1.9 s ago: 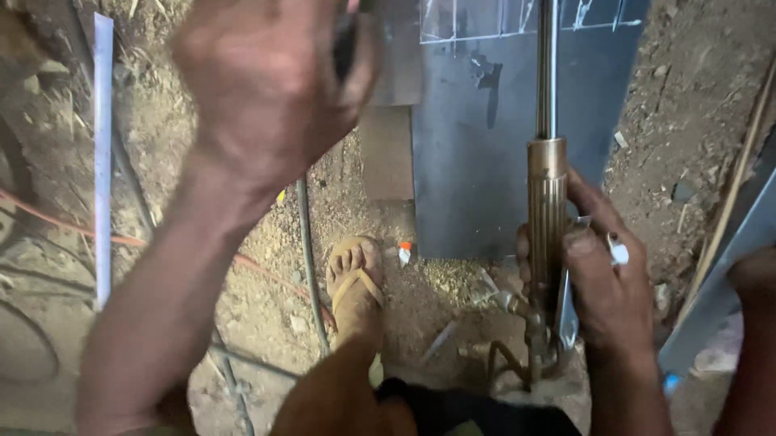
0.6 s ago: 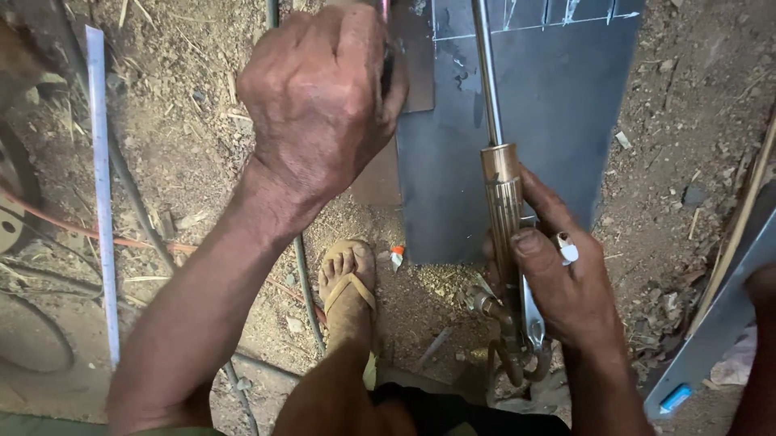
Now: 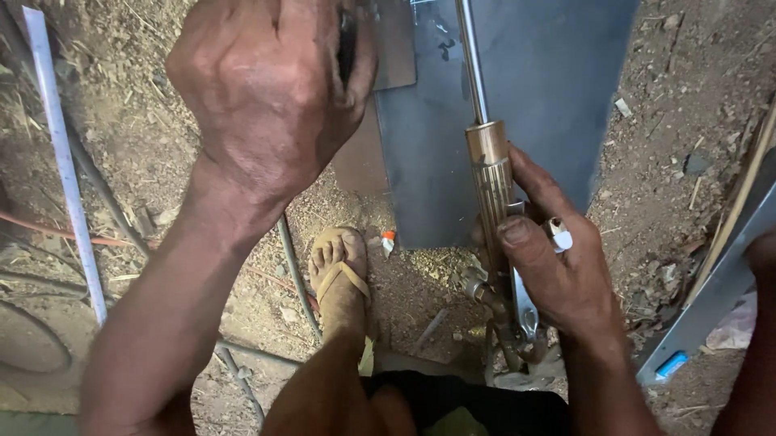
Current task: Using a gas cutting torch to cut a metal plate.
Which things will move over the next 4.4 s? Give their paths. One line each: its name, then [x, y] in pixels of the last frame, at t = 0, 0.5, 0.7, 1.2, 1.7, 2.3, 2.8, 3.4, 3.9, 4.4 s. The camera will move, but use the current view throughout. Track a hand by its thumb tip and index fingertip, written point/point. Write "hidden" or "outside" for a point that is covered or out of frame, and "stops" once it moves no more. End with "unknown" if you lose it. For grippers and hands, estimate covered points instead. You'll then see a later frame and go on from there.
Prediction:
brass gas cutting torch: [491, 163] [489, 162] [487, 170] [485, 168] [601, 139] [525, 177] [483, 180] [481, 147] [517, 163] [525, 179]
dark metal bracket with a hole: [347, 39] [352, 40] [349, 43] [346, 43] [327, 48] [275, 83] [275, 83] [344, 77] [349, 65] [355, 66]
left hand: outside outside [340, 5]/outside [339, 7]/outside [331, 12]/outside [395, 196]/[385, 214] [466, 250]/[450, 166] [350, 47]/[335, 18] [353, 27]/outside [364, 24]/outside
right hand: [512, 228]/[508, 152] [507, 226]/[506, 149] [506, 230]/[504, 155] [502, 228]/[501, 152] [641, 195]/[604, 128] [564, 221]/[535, 166] [515, 237]/[505, 163] [495, 207]/[502, 136] [546, 226]/[534, 147] [562, 253]/[547, 165]

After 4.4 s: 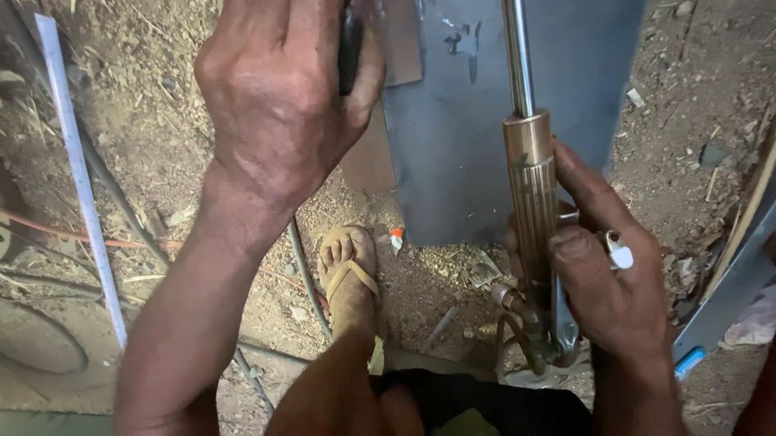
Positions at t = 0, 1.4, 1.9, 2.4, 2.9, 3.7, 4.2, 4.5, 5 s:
brass gas cutting torch: [530, 160] [514, 282] [491, 181] [489, 164] [484, 160] [490, 159] [491, 162] stops
right hand: [567, 236]/[554, 146] [535, 336]/[527, 264] [514, 236]/[512, 163] [513, 219]/[511, 147] [510, 210]/[503, 142] [514, 212]/[512, 141] [517, 214]/[513, 140] [516, 216]/[512, 143] [512, 221]/[508, 152]

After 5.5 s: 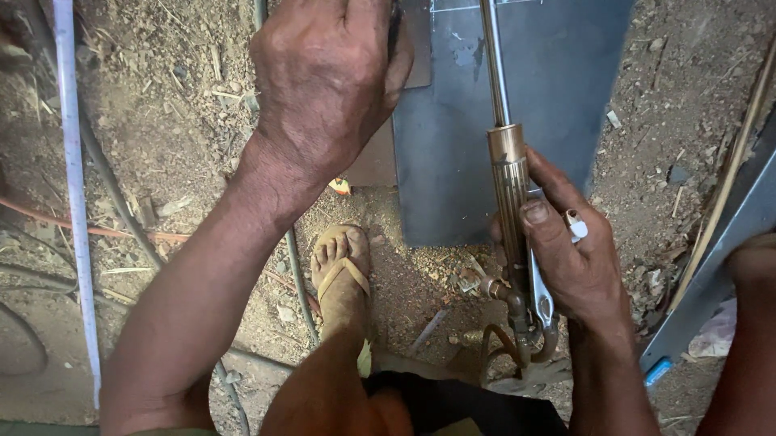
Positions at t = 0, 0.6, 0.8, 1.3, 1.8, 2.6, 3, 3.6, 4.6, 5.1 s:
brass gas cutting torch: [509, 162] [510, 168] [508, 171] [509, 175] [508, 179] [509, 185] [509, 187] [508, 192] stops
left hand: [386, 7]/outside [391, 14]/[383, 1] [393, 10]/[384, 1] [396, 15]/[382, 10] [403, 11]/[384, 11] [397, 14]/[385, 17] [398, 15]/[386, 23] [390, 22]/[382, 32] [400, 7]/[385, 20] [395, 21]/outside
right hand: [532, 210]/[525, 149] [531, 216]/[523, 155] [531, 218]/[522, 158] [532, 219]/[525, 165] [531, 227]/[523, 170] [534, 233]/[526, 173] [534, 234]/[526, 178] [530, 236]/[525, 181] [530, 244]/[525, 187] [527, 245]/[525, 190]

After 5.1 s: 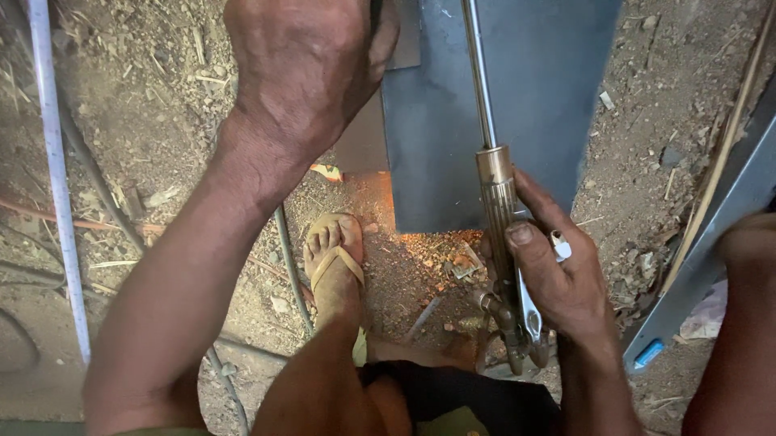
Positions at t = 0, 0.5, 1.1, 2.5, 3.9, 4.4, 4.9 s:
brass gas cutting torch: [497, 184] [494, 184] [491, 184] [491, 189] [492, 199] stops
dark metal bracket with a hole: [375, 15] [322, 16] stops
left hand: outside [455, 150]/[441, 102] [483, 205]/[476, 142] [484, 210]/[478, 150] [483, 219]/[476, 156] [482, 221]/[481, 161] [484, 224]/[481, 164]
right hand: [518, 232]/[516, 176] [513, 231]/[509, 173] [511, 232]/[508, 175] [510, 235]/[507, 176] [509, 242]/[507, 188] [511, 245]/[508, 192] [511, 247]/[507, 194]

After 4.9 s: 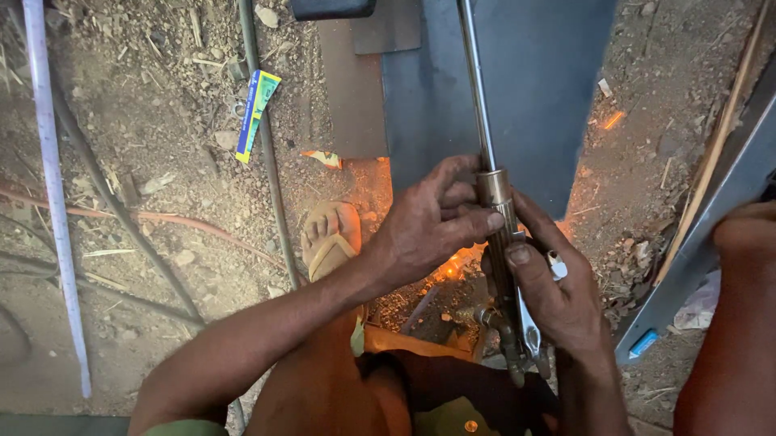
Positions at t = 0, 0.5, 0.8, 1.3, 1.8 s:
left hand: [492, 226]/[489, 167] [491, 229]/[486, 171] [491, 233]/[488, 173] [491, 235]/[486, 179] [489, 239]/[485, 183]

